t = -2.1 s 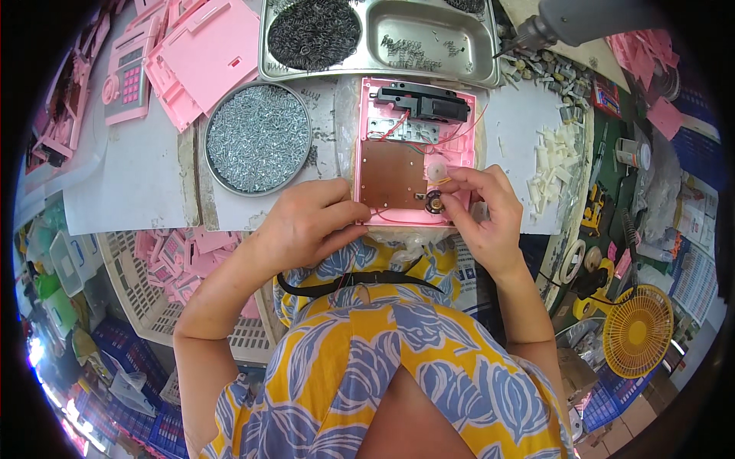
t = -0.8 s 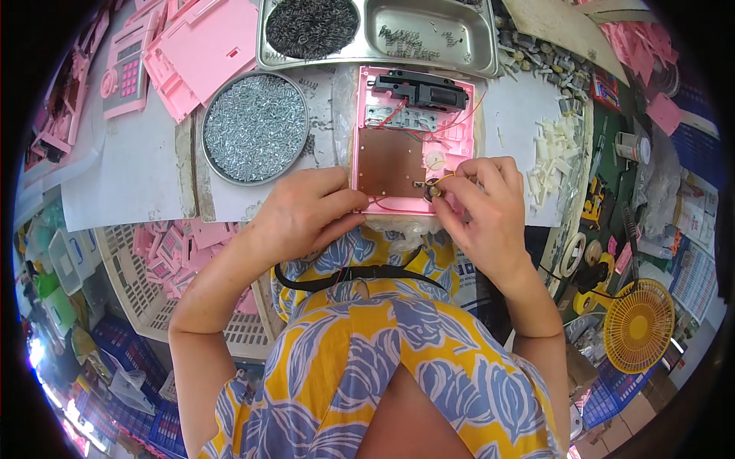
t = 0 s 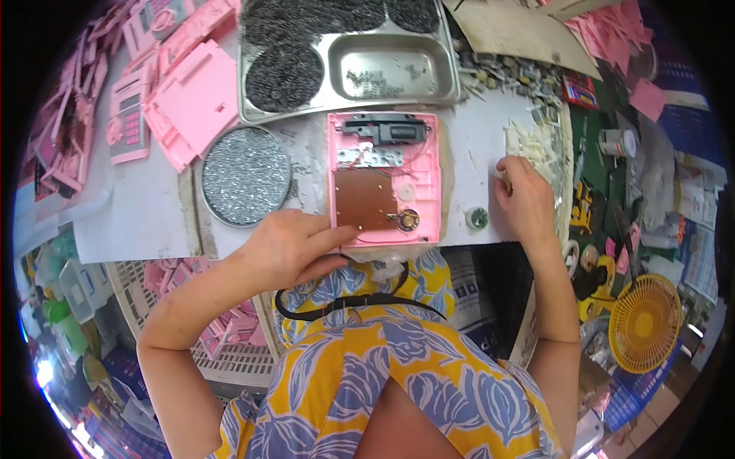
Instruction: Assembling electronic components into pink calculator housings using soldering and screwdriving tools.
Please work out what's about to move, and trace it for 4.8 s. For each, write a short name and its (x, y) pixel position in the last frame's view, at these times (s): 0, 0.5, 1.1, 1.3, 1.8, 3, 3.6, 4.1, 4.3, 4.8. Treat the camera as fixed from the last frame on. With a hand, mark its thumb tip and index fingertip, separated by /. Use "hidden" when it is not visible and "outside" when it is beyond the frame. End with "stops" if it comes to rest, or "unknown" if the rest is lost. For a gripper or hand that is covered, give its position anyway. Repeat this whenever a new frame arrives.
white plastic latch: (506, 177) (526, 136) (501, 174) (490, 189) (455, 235) (443, 195) (418, 192) (413, 196) (418, 196) (419, 195)
small metal spring: hidden hidden (413, 61) hidden hidden (393, 192) (398, 196) hidden hidden hidden
small silver motor: hidden hidden hidden hidden hidden hidden hidden hidden (557, 103) (478, 175)
left hand: (337, 260)/(345, 238) (411, 72)/(411, 66) (406, 60)/(399, 66) (392, 47)/(372, 62) (410, 249)/(389, 237) (387, 217)/(390, 206) (392, 225)/(388, 214) (377, 226)/(385, 213) (385, 227)/(394, 211) (482, 188)/(469, 167)
right hand: (504, 181)/(502, 166) (526, 139)/(530, 134) (416, 69)/(416, 76) (421, 70)/(430, 64) (450, 246)/(451, 217) (462, 209)/(465, 188) (439, 203)/(435, 183) (453, 177)/(457, 153) (542, 95)/(557, 91) (485, 189)/(494, 170)

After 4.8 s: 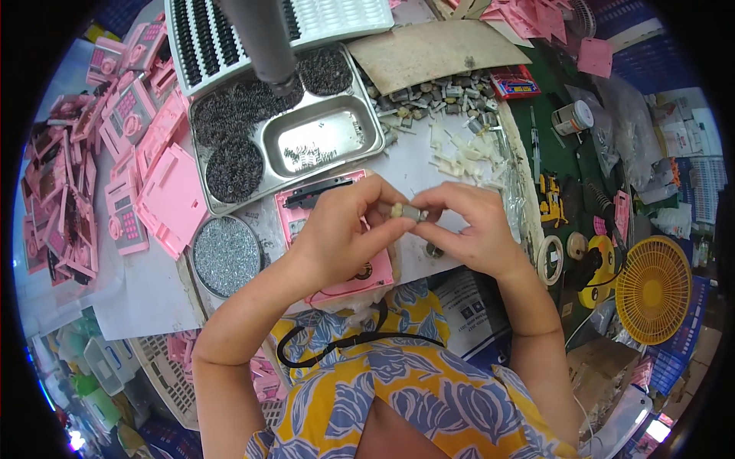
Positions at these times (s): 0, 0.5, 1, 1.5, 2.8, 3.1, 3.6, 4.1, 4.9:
small silver motor: (409, 212) (472, 191) (493, 217) (453, 212) hidden (419, 197) (419, 197) (419, 195) (449, 246)
left hand: (409, 225)/(397, 209) (461, 70)/(448, 62) (463, 66)/(453, 59) (402, 149)/(411, 142) (377, 184)/(369, 194) (366, 183)/(365, 203) (295, 227)/(292, 207) (310, 309)/(300, 299) (338, 288)/(338, 273)
right hand: (417, 224)/(420, 204) (491, 213)/(494, 207) (499, 239)/(501, 221) (455, 232)/(452, 197) (387, 187)/(386, 186) (437, 91)/(438, 80) (467, 99)/(467, 82) (425, 199)/(431, 180) (454, 258)/(446, 232)

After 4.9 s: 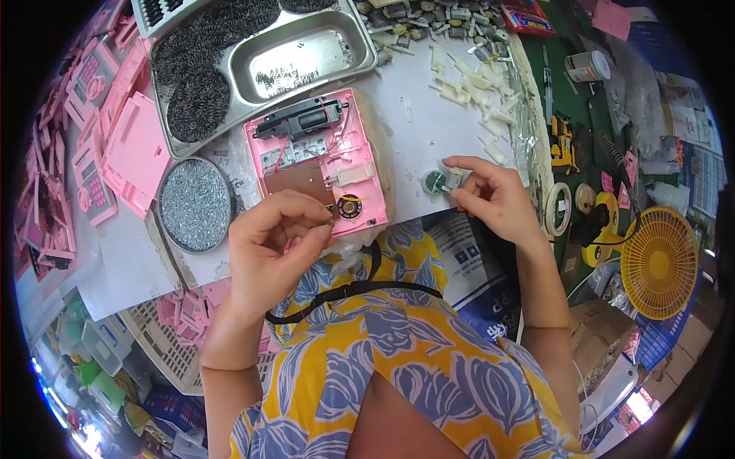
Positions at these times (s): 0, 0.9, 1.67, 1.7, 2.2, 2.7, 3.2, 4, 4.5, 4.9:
small silver motor: (454, 179) (362, 206) (350, 219) (349, 219) (348, 235) (393, 175) (396, 150) (333, 144) (338, 143) (342, 141)
left hand: (320, 231)/(319, 213) (356, 224)/(345, 180) (353, 228)/(343, 196) (351, 227)/(344, 204) (341, 239)/(334, 230) (332, 153)/(319, 146) (333, 167)/(330, 158) (297, 148)/(290, 138) (324, 171)/(319, 151) (293, 187)/(281, 179)
right hand: (455, 194)/(446, 165) (382, 221)/(363, 180) (374, 234)/(366, 188) (377, 232)/(368, 190) (365, 252)/(365, 218) (406, 194)/(411, 169) (406, 165)/(406, 140) (348, 153)/(342, 131) (341, 155)/(339, 147) (346, 165)/(341, 156)

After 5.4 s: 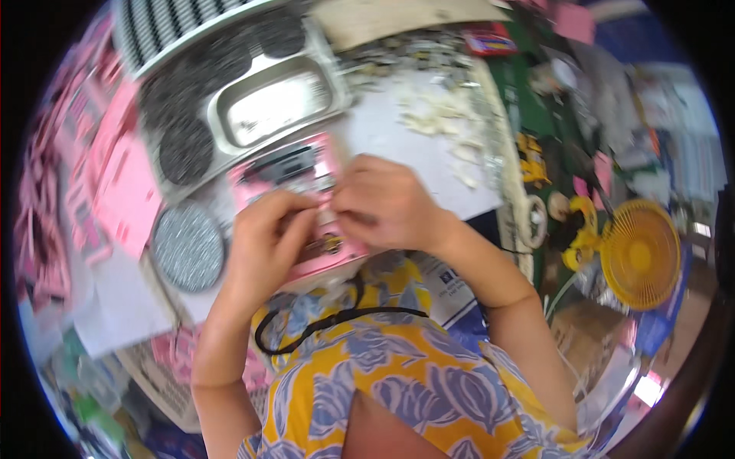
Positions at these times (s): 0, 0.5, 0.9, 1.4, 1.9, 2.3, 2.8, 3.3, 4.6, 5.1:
black-handled soldering iron: hidden (594, 207) (591, 210) (428, 218) (421, 220) (428, 216) (435, 206) (429, 210) (421, 210) (429, 208)
left hand: (311, 215)/(313, 207) (337, 221)/(335, 210) (319, 198)/(313, 192) (323, 195)/(319, 188) (326, 194)/(320, 188) (324, 194)/(319, 189) (325, 193)/(318, 188) (325, 193)/(319, 187) (327, 183)/(317, 182) (327, 183)/(319, 180)
right hand: (345, 216)/(344, 208) (595, 180)/(594, 184) (594, 224)/(587, 210) (414, 219)/(419, 197) (402, 224)/(409, 200) (413, 221)/(422, 197) (422, 213)/(432, 188) (416, 219)/(424, 193) (406, 217)/(415, 192) (415, 215)/(425, 191)

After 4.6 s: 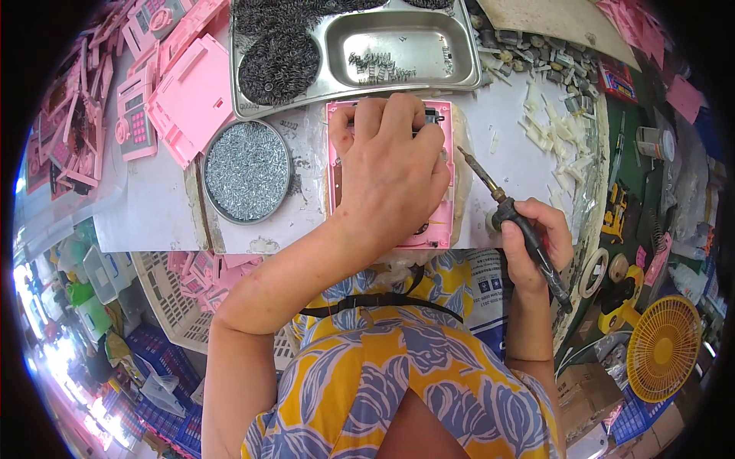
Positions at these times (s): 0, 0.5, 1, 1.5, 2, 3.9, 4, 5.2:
black-handled soldering iron: (518, 224) (527, 225) (537, 220) (507, 144) (444, 125) (490, 203) (490, 203) (488, 190)
left hand: (434, 156)/(425, 151) (434, 157)/(428, 150) (399, 172)/(380, 162) (401, 149)/(392, 146) (405, 157)/(392, 145) (392, 150)/(380, 145) stops
right hand: (500, 224)/(519, 202) (510, 226)/(529, 206) (523, 221)/(544, 202) (477, 158)/(499, 108) (408, 136)/(405, 82) (472, 204)/(481, 182) (472, 203)/(480, 182) (469, 194)/(472, 168)

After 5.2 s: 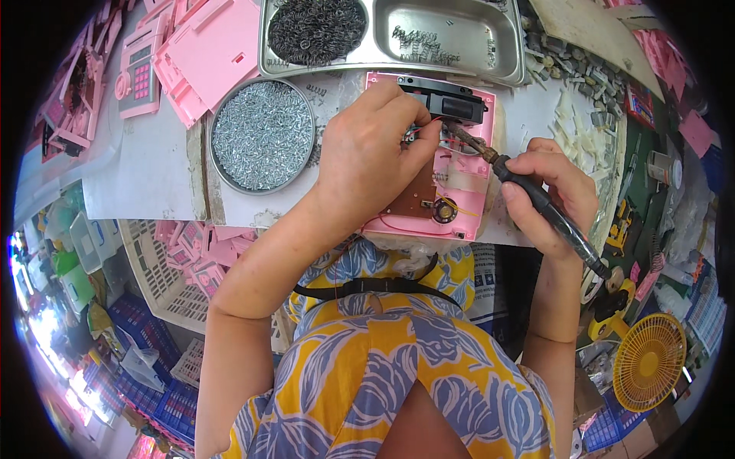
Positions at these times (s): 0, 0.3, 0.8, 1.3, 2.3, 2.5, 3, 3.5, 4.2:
black-handled soldering iron: (525, 188) (525, 186) (550, 208) (581, 221) (540, 193) (533, 188) (530, 187) (552, 205) (588, 226)
left hand: (431, 129)/(418, 126) (430, 128)/(419, 124) (430, 125)/(420, 123) (423, 150)/(416, 130) (423, 133)/(417, 130) (424, 132)/(418, 129) (426, 131)/(418, 129) (425, 131)/(417, 129) (444, 196)/(453, 170)
right hand: (504, 189)/(513, 165) (506, 187)/(516, 163) (533, 211)/(549, 188) (568, 224)/(587, 203) (519, 192)/(530, 168) (510, 190)/(519, 164) (505, 183)/(513, 160) (532, 206)/(544, 183) (574, 230)/(593, 207)

